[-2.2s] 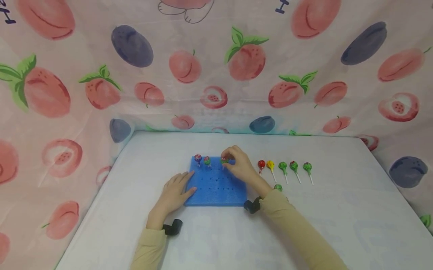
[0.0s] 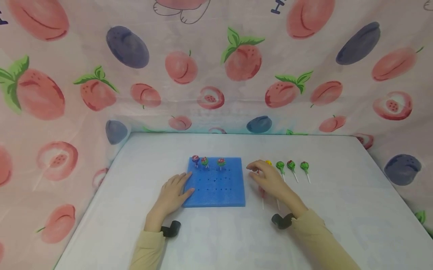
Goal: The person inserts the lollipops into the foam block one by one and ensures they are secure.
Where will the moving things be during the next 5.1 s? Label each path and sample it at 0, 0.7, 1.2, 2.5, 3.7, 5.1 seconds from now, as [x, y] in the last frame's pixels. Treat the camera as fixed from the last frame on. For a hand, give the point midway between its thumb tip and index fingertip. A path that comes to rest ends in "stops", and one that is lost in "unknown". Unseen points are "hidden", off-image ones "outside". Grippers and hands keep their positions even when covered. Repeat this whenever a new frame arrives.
green lollipop: [275, 188] [275, 188] [275, 188] [276, 187] [269, 178] [240, 162]
right hand: [248, 170] [271, 179] [276, 183] [274, 187] [268, 177] [239, 161]

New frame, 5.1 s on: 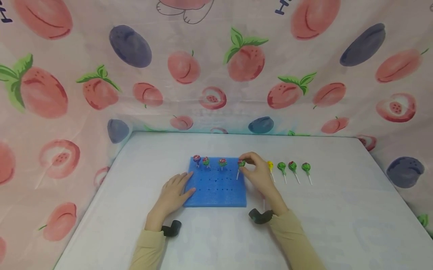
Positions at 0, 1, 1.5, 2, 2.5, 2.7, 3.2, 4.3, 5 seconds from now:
right hand: [241, 162] [238, 158] [236, 159] [233, 161] [233, 162] [233, 162] [235, 161] [249, 166] [263, 178]

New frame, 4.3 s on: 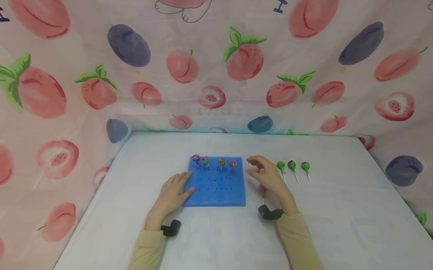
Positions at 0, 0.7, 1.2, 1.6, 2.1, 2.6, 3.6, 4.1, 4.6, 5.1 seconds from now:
pink lollipop: [262, 189] [262, 189] [262, 189] [262, 189] [263, 187] [263, 186] [258, 176] [248, 178] [232, 177] [219, 173]
right hand: [248, 165] [262, 177] [263, 182] [261, 183] [260, 185] [260, 185] [256, 175] [246, 177] [231, 177] [217, 174]

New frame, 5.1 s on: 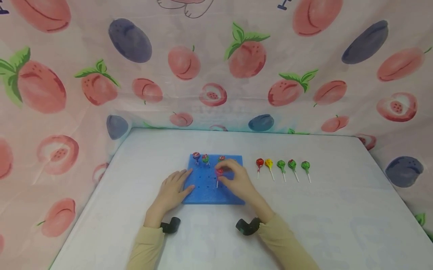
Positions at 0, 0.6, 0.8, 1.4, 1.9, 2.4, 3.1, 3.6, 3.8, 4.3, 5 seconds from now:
pink lollipop: [220, 172] [207, 169] [205, 168] [204, 166] stops
right hand: [218, 172] [205, 168] [203, 168] [202, 166] [200, 168] [199, 168] [206, 171] [220, 180] [227, 183] [252, 185] [287, 180]

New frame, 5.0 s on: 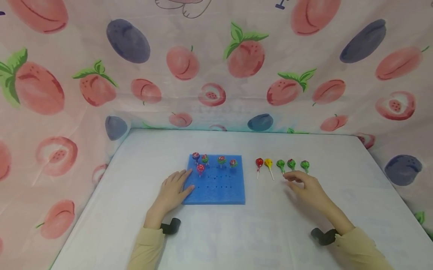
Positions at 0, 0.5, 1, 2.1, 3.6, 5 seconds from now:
green lollipop: [305, 165] [305, 165] [305, 165] [305, 164] [305, 168] [265, 174]
right hand: [287, 179] [305, 174] [314, 166] [303, 164] [304, 166] [265, 174]

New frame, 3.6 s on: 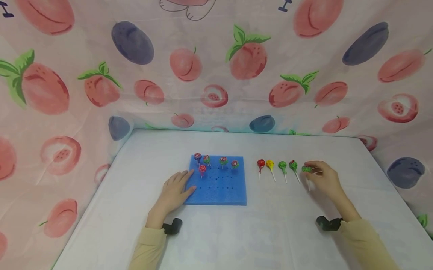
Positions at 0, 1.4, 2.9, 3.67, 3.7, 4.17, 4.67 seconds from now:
green lollipop: [306, 170] [267, 176] [235, 169] [218, 169] [217, 169] [214, 169] [213, 169]
right hand: [305, 168] [267, 175] [234, 168] [217, 168] [217, 168] [213, 169] [211, 169]

